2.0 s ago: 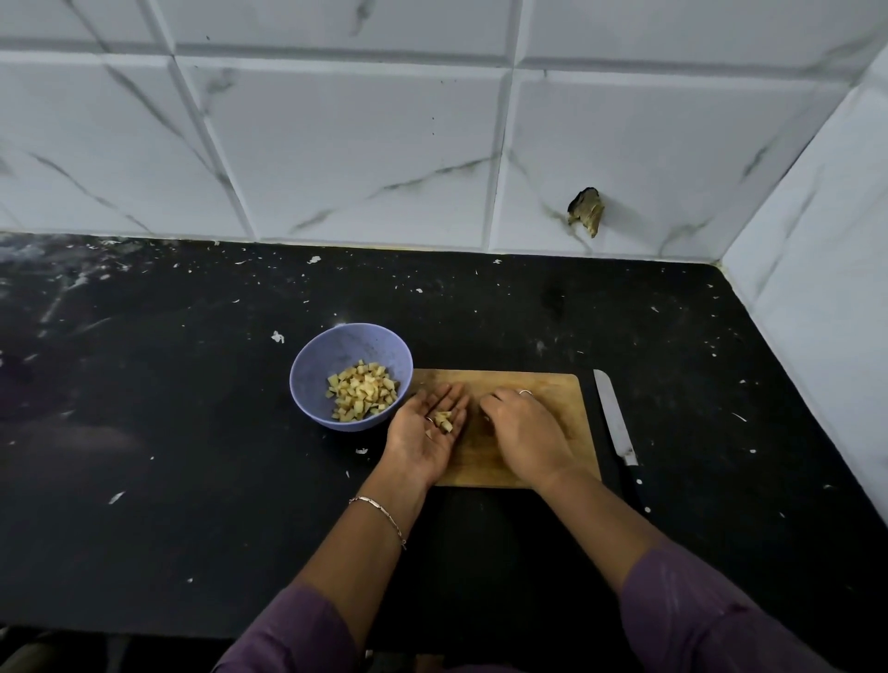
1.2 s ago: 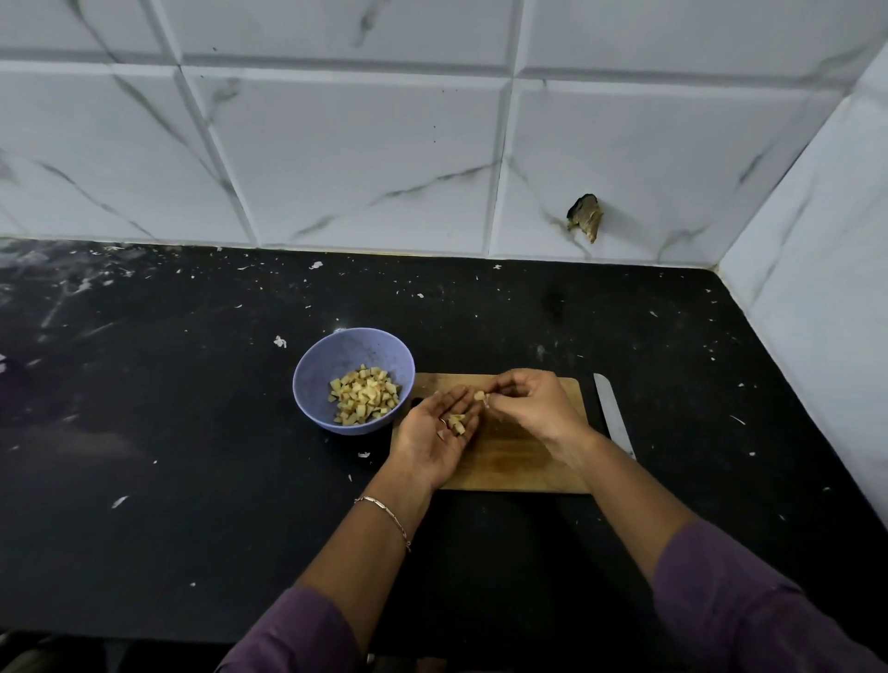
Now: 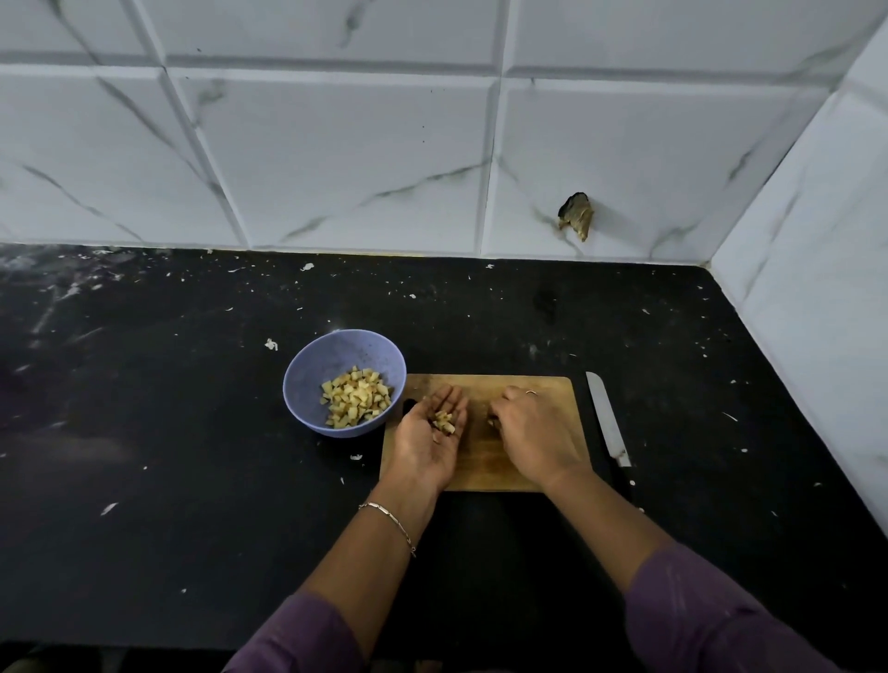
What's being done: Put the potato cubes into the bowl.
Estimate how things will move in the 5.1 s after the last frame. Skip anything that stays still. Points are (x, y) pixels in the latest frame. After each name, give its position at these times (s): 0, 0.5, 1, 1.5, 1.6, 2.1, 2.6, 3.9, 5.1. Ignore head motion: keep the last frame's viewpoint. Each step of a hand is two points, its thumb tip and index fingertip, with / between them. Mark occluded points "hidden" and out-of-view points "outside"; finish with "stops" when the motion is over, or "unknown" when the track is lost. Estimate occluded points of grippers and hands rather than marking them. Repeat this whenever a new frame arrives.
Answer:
black-handled knife: (616, 447) (616, 447) (616, 447) (616, 447) (616, 447) (616, 447) (616, 447) (616, 446) (514, 427)
handful of potato cubes: (443, 422) (445, 423) (440, 408) (341, 365) (330, 368) hidden hidden hidden hidden
left hand: (434, 400)/(459, 390) (437, 402)/(464, 393) (427, 387)/(455, 376) (339, 340)/(362, 327) (327, 337)/(347, 329) (324, 335)/(341, 330) (270, 315)/(335, 324) (545, 458)/(544, 426) (511, 481)/(445, 408)
right hand: (493, 411)/(486, 413) (488, 411)/(488, 403) (458, 391)/(442, 384) (392, 367)/(389, 356) (390, 368)/(386, 357) (377, 380)/(366, 366) (374, 382)/(356, 362) (604, 461)/(605, 431) (540, 449)/(547, 443)

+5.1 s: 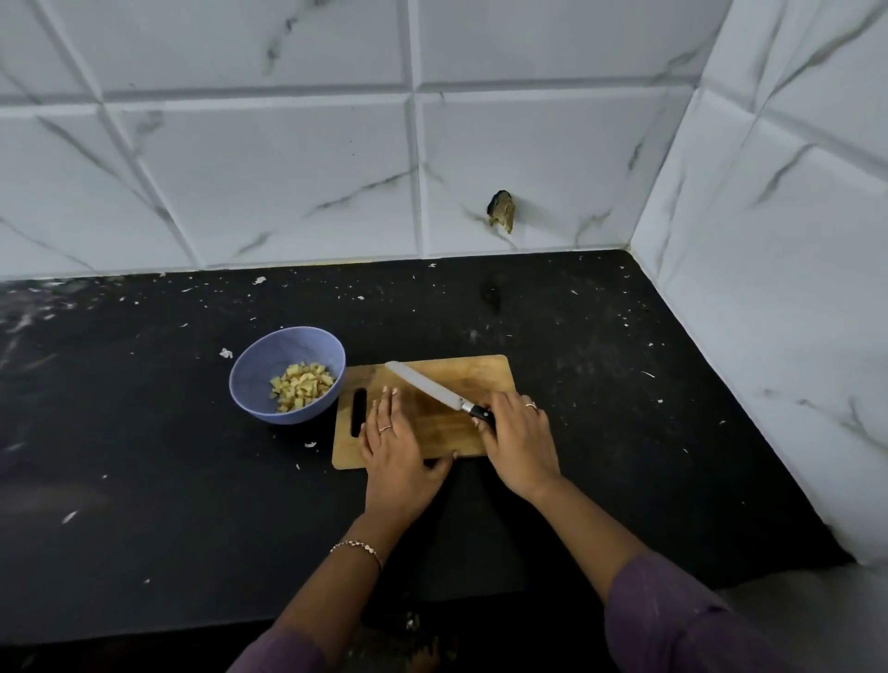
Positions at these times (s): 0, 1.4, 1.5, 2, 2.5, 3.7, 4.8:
blue bowl: (287, 375) (287, 375) (287, 375) (287, 375) (287, 375) (287, 372) (437, 395)
wooden cutting board: (427, 411) (438, 369) (436, 357) (430, 338) stops
black-handled knife: (455, 401) (437, 367) (437, 356) (429, 335) stops
pile of potato cubes: (301, 386) (301, 386) (301, 386) (301, 386) (301, 386) (299, 388) (440, 412)
left hand: (454, 449)/(390, 389) (448, 409)/(379, 354) (447, 397)/(382, 345) (437, 370)/(379, 324) (441, 365)/(376, 326) (253, 373)/(238, 376) (383, 379)/(397, 380)
right hand: (479, 418)/(486, 413) (502, 348)/(511, 347) (499, 338)/(508, 338) (484, 319)/(495, 321) (479, 323)/(495, 317) (324, 351)/(335, 340) (492, 373)/(486, 370)

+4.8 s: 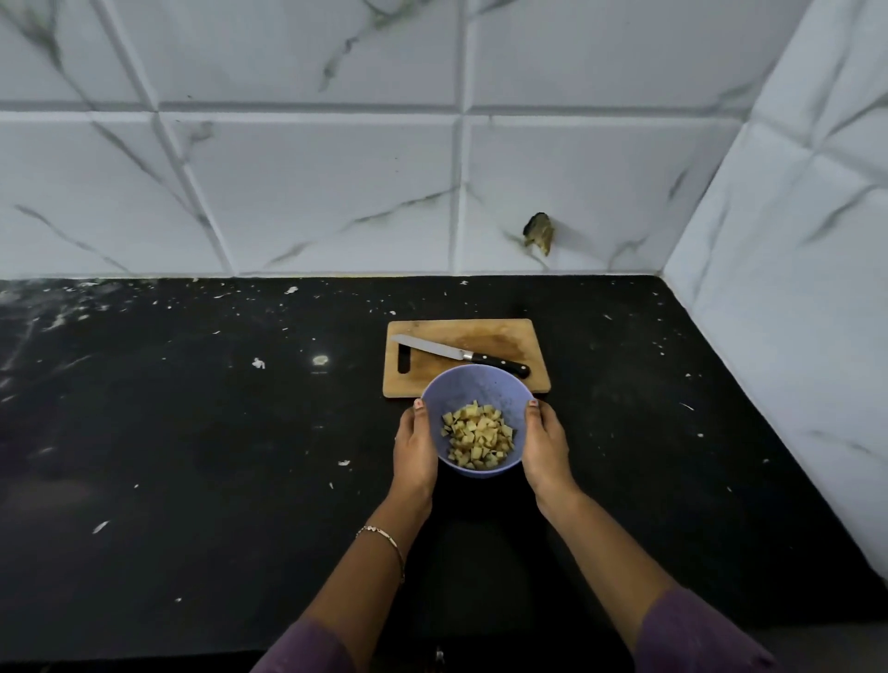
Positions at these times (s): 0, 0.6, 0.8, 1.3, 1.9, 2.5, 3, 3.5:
pile of potato cubes: (477, 436) (481, 441) (476, 442) (473, 446) (471, 448) (479, 443) (468, 452) (479, 442)
left hand: (421, 399)/(433, 401) (428, 404)/(438, 408) (428, 404)/(439, 410) (428, 405)/(439, 414) (431, 406)/(440, 417) (430, 408)/(439, 418) (430, 407)/(438, 417) (428, 408)/(431, 419)
right hand: (531, 398)/(522, 394) (517, 403)/(514, 374) (493, 423)/(480, 406) (487, 421)/(468, 417) (476, 441)/(458, 423) (489, 404)/(478, 399) (467, 430)/(446, 423) (537, 391)/(514, 388)

